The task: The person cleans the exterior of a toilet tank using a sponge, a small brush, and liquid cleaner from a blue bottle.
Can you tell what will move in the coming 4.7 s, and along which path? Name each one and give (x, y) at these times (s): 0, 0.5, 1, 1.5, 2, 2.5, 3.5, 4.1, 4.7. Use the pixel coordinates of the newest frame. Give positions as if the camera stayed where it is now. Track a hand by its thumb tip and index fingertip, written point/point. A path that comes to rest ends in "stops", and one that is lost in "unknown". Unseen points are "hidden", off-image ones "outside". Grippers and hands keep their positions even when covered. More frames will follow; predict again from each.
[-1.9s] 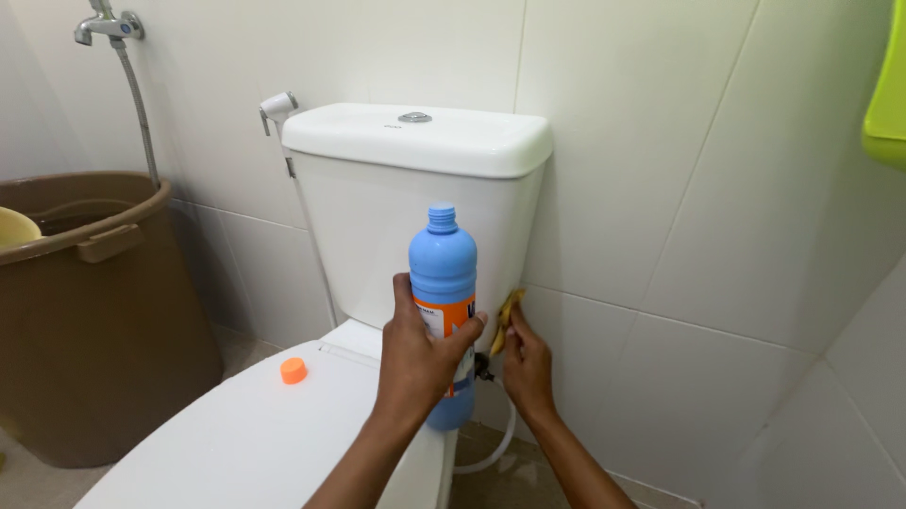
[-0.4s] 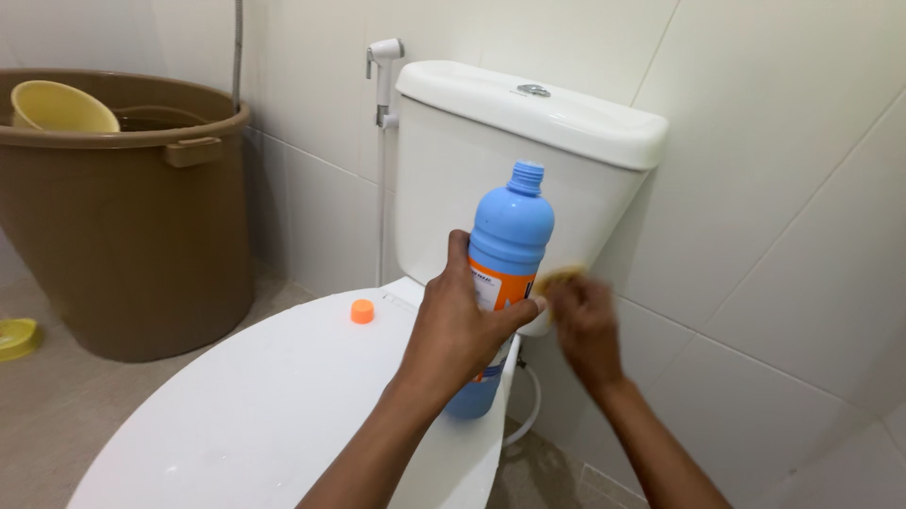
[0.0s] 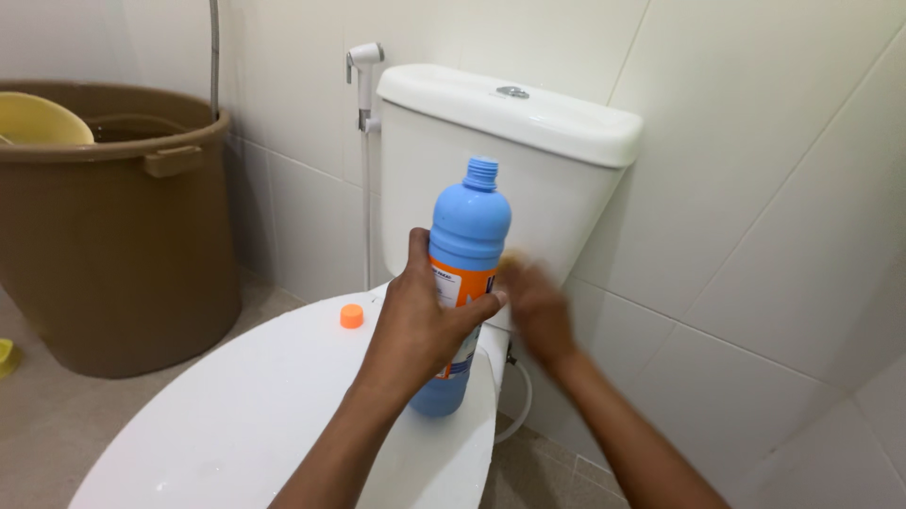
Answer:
blue cleaner bottle with orange label: (462, 287) (378, 259) (348, 268) (331, 274) (348, 296) (371, 262) (341, 304) (329, 281) (339, 263)
yellow sponge: (510, 264) (489, 301) (496, 248) (472, 252) (480, 316) (472, 317) (493, 342) (493, 354) (476, 333)
left hand: (500, 298)/(447, 255) (428, 267)/(376, 223) (392, 282)/(349, 224) (376, 286)/(335, 236) (390, 313)/(367, 248) (386, 292)/(392, 226) (365, 308)/(392, 266) (354, 296)/(382, 243) (358, 286)/(391, 232)
right hand: (510, 285)/(507, 276) (497, 311)/(486, 297) (519, 268)/(500, 249) (492, 267)/(473, 253) (491, 322)/(478, 309) (483, 329)/(471, 314) (502, 357)/(493, 345) (505, 364)/(495, 350) (454, 351)/(448, 339)

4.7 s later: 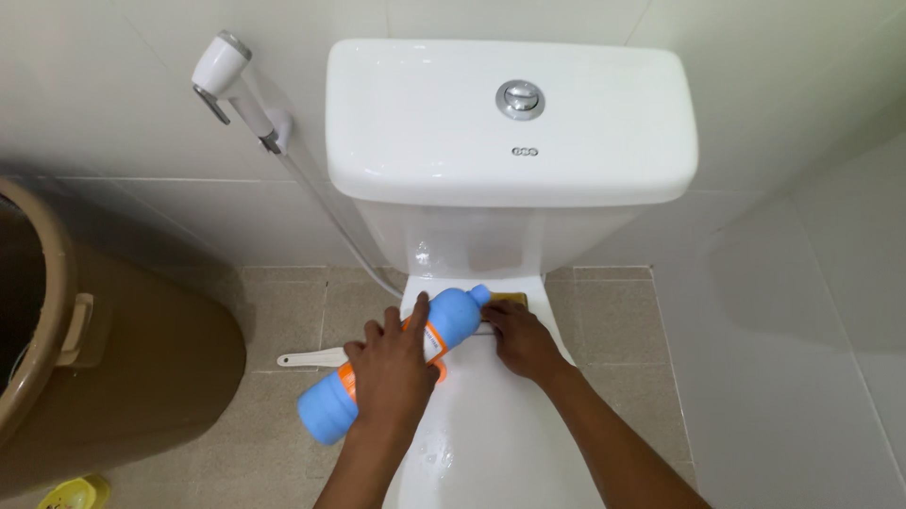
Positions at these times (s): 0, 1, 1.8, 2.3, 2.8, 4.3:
blue cleaner bottle with orange label: (396, 362) (351, 361) (397, 399) (408, 422) (412, 391) (449, 340)
yellow sponge: (508, 303) (471, 301) (485, 308) (470, 303) (466, 311) hidden
left hand: (428, 371)/(419, 295) (378, 383)/(333, 304) (442, 398)/(375, 370) (455, 414)/(397, 385) (456, 396)/(406, 377) (480, 364)/(434, 335)
right hand: (501, 332)/(485, 315) (478, 323)/(459, 306) (490, 307)/(487, 308) (473, 303)/(469, 305) (475, 307)/(471, 310) (463, 308)/(451, 308)

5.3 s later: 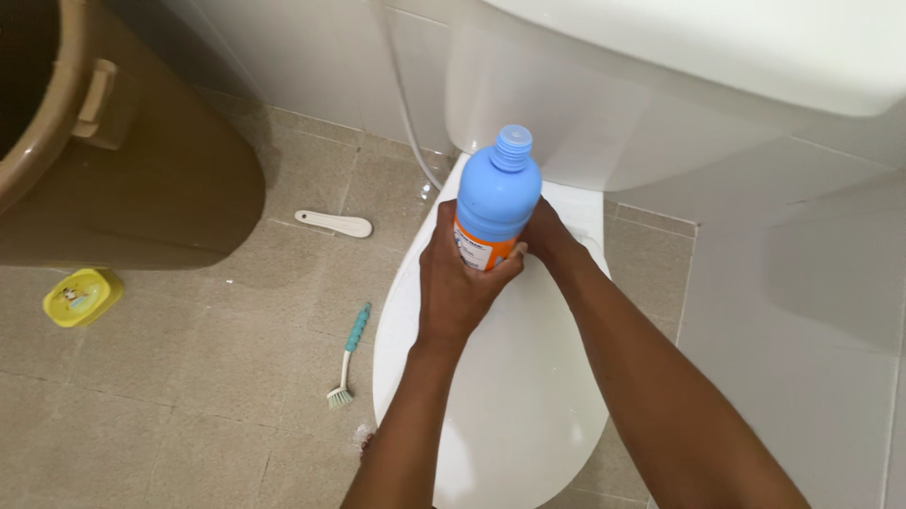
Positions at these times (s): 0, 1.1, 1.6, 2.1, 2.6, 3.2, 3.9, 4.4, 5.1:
blue cleaner bottle with orange label: (493, 215) (484, 213) (486, 228) (380, 258) (391, 244) (398, 200) (387, 257) (394, 231) (402, 217)
yellow sponge: hidden hidden hidden (539, 209) (492, 204) (513, 217) (548, 227) (546, 226) (533, 211)
left hand: (527, 249)/(480, 212) (521, 245)/(473, 208) (521, 257)/(473, 216) (437, 282)/(402, 259) (442, 266)/(388, 224) (455, 217)/(379, 171) (438, 278)/(395, 247) (434, 251)/(387, 220) (438, 245)/(384, 200)
right hand: (487, 206)/(484, 195) (488, 216)/(495, 195) (484, 201)/(482, 192) (553, 207)/(540, 190) (506, 216)/(503, 206) (526, 223)/(516, 216) (558, 235)/(553, 225) (551, 221)/(551, 222) (540, 216)/(542, 209)

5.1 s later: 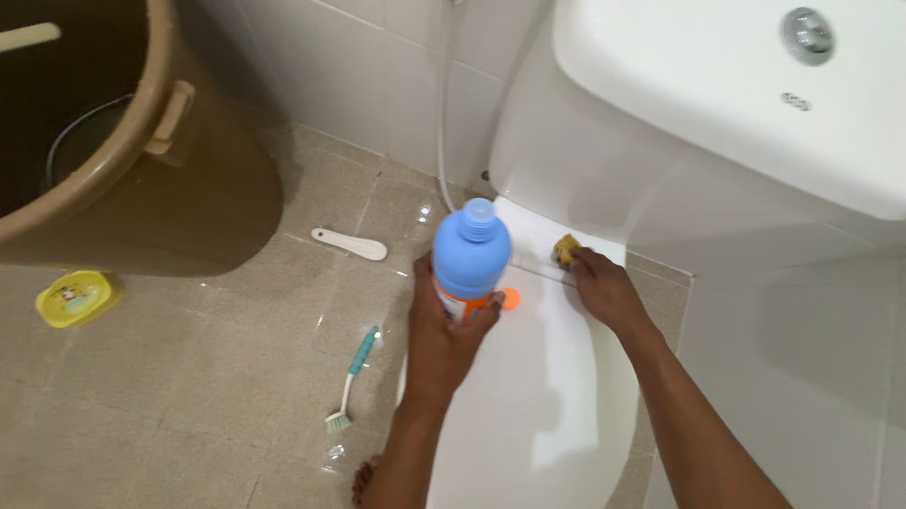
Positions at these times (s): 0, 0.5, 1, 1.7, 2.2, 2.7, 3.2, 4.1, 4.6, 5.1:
blue cleaner bottle with orange label: (469, 266) (479, 262) (495, 247) (492, 252) (514, 257) (499, 261) (514, 280) (495, 287) (494, 280) (517, 249)
yellow sponge: (566, 252) (562, 240) (568, 215) (567, 231) (565, 228) (539, 223) (615, 270) (631, 263) (611, 249) (606, 255)
left hand: (503, 297)/(451, 248) (510, 293)/(461, 239) (522, 288)/(472, 234) (522, 290)/(476, 236) (538, 296)/(500, 236) (513, 301)/(480, 240) (536, 316)/(515, 249) (520, 311)/(483, 250) (521, 313)/(477, 252) (549, 282)/(498, 217)
right hand: (574, 258)/(574, 249) (558, 254)/(566, 220) (521, 258)/(522, 222) (532, 247)/(535, 232) (512, 252)/(520, 228) (512, 245)/(508, 223) (603, 288)/(605, 267) (604, 276)/(619, 252) (585, 264)/(591, 234) (619, 246)/(623, 249)

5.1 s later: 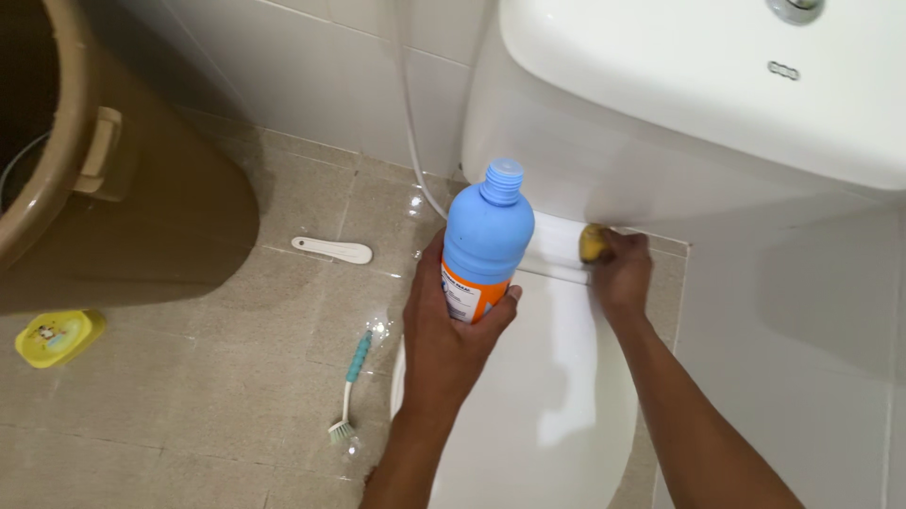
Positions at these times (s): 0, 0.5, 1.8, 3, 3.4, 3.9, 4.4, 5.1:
blue cleaner bottle with orange label: (481, 257) (466, 265) (482, 296) (469, 300) (474, 298) (498, 312) (498, 297) (399, 249)
yellow sponge: (593, 243) (549, 220) (487, 200) (530, 227) (457, 219) (508, 233) (620, 259) (491, 203)
left hand: (519, 291)/(458, 224) (508, 294)/(442, 235) (515, 324)/(456, 267) (515, 329)/(451, 276) (523, 331)/(459, 283) (541, 336)/(474, 290) (527, 332)/(478, 274) (414, 274)/(386, 219)
right hand: (607, 232)/(610, 236) (566, 234)/(561, 215) (492, 222)/(504, 203) (533, 244)/(533, 239) (477, 231)/(470, 216) (530, 244)/(516, 231) (637, 273)/(631, 264) (495, 217)/(500, 195)

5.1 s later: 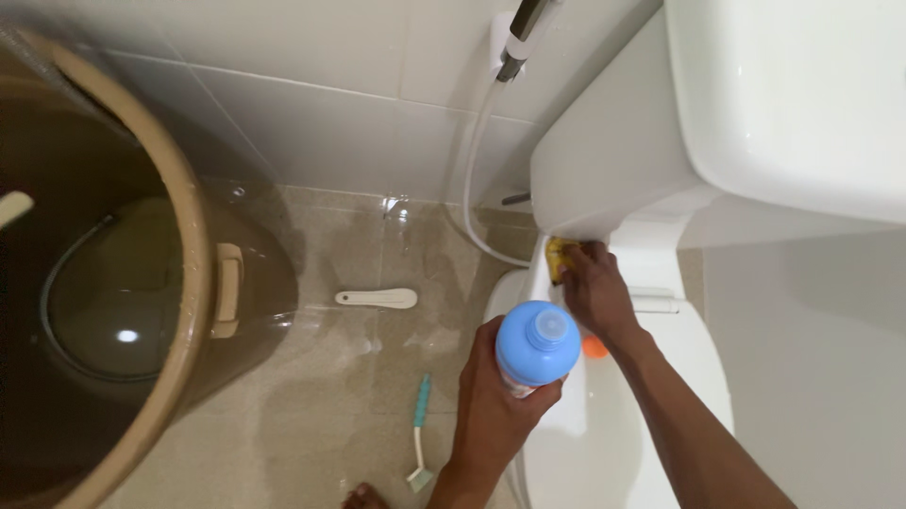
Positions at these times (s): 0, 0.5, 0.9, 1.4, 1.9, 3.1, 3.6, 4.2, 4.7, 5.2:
blue cleaner bottle with orange label: (535, 351) (509, 327) (501, 316) (497, 302) (470, 324) (475, 280) (466, 262) (478, 282) (477, 276) (468, 300)
yellow sponge: (558, 259) (534, 271) (563, 275) (579, 288) (570, 285) (578, 267) (583, 237) (574, 257) (585, 252) (564, 272)
left hand: (559, 376)/(511, 320) (537, 352)/(499, 298) (516, 347)/(503, 294) (515, 334)/(496, 290) (477, 353)/(467, 317) (482, 313)/(468, 274) (472, 295)/(460, 255) (475, 316)/(469, 276) (476, 308)/(466, 269) (478, 325)/(476, 280)
right hand: (566, 272)/(564, 249) (513, 312)/(517, 275) (519, 299)/(546, 269) (535, 311)/(553, 289) (535, 302)/(563, 279) (538, 295)/(564, 281) (548, 268)/(570, 249) (533, 268)/(548, 243) (551, 267)/(570, 247) (548, 309)/(559, 273)

